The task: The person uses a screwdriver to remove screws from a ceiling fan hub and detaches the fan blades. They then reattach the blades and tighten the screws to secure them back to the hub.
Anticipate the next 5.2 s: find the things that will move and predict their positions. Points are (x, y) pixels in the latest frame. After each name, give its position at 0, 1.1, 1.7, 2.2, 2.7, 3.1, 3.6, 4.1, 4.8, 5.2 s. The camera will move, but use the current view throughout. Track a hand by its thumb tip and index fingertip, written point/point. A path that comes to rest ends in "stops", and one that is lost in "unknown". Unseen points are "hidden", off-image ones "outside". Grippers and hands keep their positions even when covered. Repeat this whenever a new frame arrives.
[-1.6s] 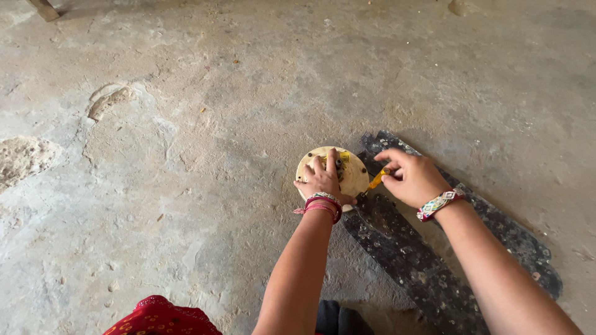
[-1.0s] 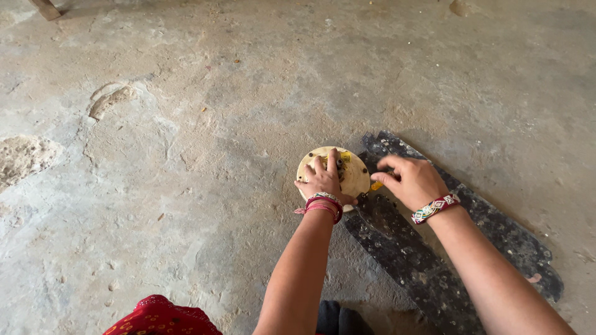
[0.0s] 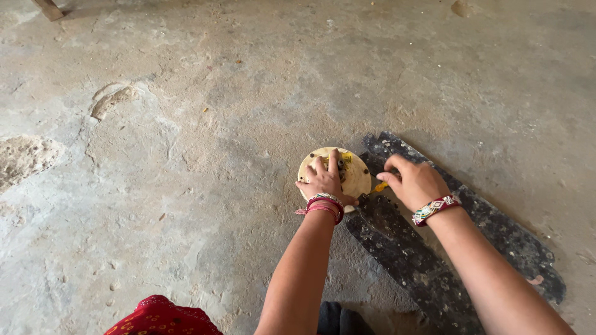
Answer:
right hand: (379, 175)/(388, 170) (386, 177)/(392, 180) (378, 192)/(388, 199) (389, 189)/(399, 203) (393, 193)/(394, 189) (391, 192)/(389, 190) (388, 195)/(389, 192) (389, 198)/(391, 198) (392, 191)/(384, 189) (382, 195)/(386, 196)

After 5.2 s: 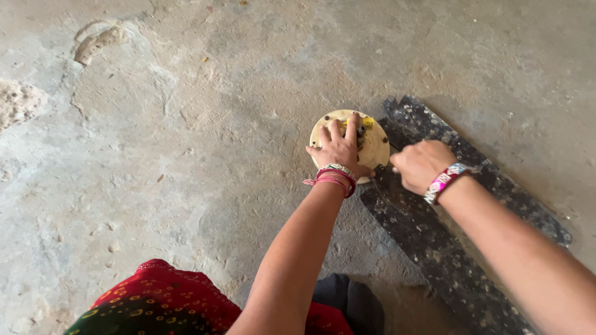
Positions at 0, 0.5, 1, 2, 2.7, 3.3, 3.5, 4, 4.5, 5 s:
yellow-handled screwdriver: (391, 167) (395, 165) (394, 165) hidden hidden hidden (387, 168) (413, 156) (410, 166) (420, 171)
right hand: (398, 168)/(403, 169) (400, 165)/(400, 164) (399, 163)/(402, 164) (402, 164)/(405, 168) (397, 165)/(406, 172) (403, 169)/(403, 171) (402, 172)/(404, 176) (405, 164)/(410, 162) (405, 172)/(411, 169) (414, 181)/(422, 176)

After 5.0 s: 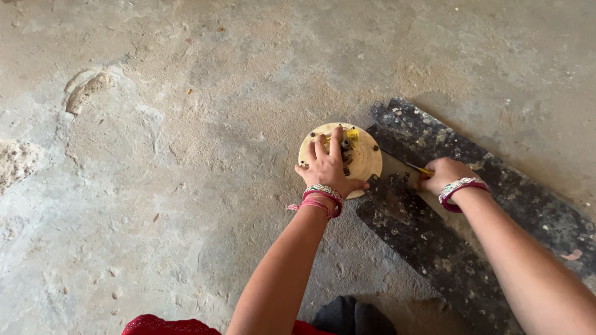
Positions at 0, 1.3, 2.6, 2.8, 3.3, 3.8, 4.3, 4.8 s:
yellow-handled screwdriver: (422, 171) (424, 162) (392, 162) (393, 162) (394, 165) (394, 165) (413, 159) (372, 181)
right hand: (416, 183)/(425, 175) (412, 164)/(421, 166) (391, 169)/(399, 165) (391, 168)/(400, 165) (391, 170)/(401, 170) (392, 170)/(402, 170) (399, 161)/(402, 159) (367, 190)/(368, 185)

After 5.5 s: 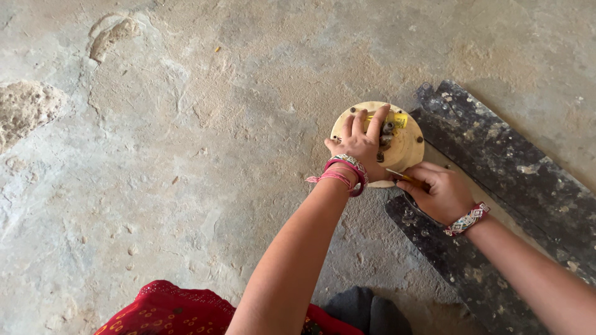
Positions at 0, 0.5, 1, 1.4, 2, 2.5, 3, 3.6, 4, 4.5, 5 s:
yellow-handled screwdriver: (406, 179) (408, 179) (407, 180) (408, 181) (401, 179) (439, 171) (400, 214) (414, 235) (428, 235) (430, 233) (419, 241)
left hand: (396, 182)/(385, 105) (397, 182)/(386, 106) (398, 185)/(386, 106) (398, 184)/(387, 104) (395, 181)/(386, 107) (391, 182)/(386, 105) (393, 183)/(390, 104) (374, 214)/(379, 200) (396, 221)/(396, 192) (396, 225)/(404, 220) (392, 196)/(396, 177)
right hand: (400, 184)/(400, 174) (401, 184)/(401, 173) (400, 185)/(403, 177) (402, 185)/(404, 175) (398, 185)/(402, 175) (411, 177)/(416, 162) (391, 222)/(399, 201) (416, 240)/(420, 217) (427, 237)/(433, 218) (428, 234)/(432, 216) (426, 249)/(421, 224)

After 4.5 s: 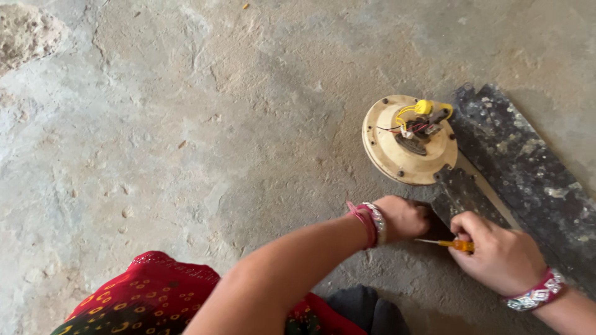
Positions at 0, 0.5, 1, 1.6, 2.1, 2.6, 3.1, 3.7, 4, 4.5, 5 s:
yellow-handled screwdriver: (451, 244) (436, 250) (478, 207) (489, 177) (460, 182) (455, 185) (450, 186) (451, 184) (440, 189) (445, 183) (448, 183)
small dark screw: hidden hidden (445, 194) (450, 172) (434, 179) stops
left hand: (410, 229)/(418, 225) (422, 201)/(429, 182) (443, 194)/(433, 170) (444, 165)/(440, 149) (425, 160)/(412, 90) (426, 172)/(408, 106) stops
right hand: (448, 244)/(456, 227) (441, 258)/(442, 232) (459, 204)/(457, 186) (459, 179)/(458, 170) (447, 185)/(448, 176) (443, 185)/(442, 175) (441, 187)/(438, 176) (441, 184)/(441, 174) (438, 193)/(438, 180) (438, 184)/(440, 177) (438, 184)/(442, 176)

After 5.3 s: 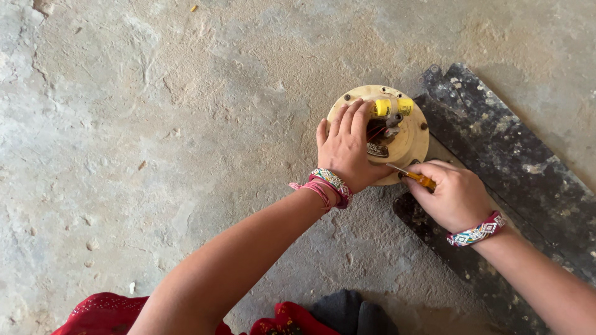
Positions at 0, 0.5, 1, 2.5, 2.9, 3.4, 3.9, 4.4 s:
yellow-handled screwdriver: (416, 177) (418, 174) (420, 168) (412, 186) (409, 186) (421, 182) (427, 170) outside
cream ceiling fan hub: (378, 135) (378, 135) (378, 134) (380, 135) (381, 134) (380, 135) (381, 131) (375, 157)
left hand: (396, 169)/(366, 101) (398, 170)/(367, 101) (399, 170)/(367, 100) (400, 170)/(370, 101) (400, 170)/(371, 100) (401, 170)/(369, 101) (398, 167)/(369, 97) (403, 175)/(368, 65)
right hand: (409, 181)/(412, 171) (404, 185)/(416, 167) (403, 175)/(414, 164) (420, 188)/(410, 175) (420, 189)/(411, 177) (419, 188)/(413, 170) (415, 179)/(427, 163) outside

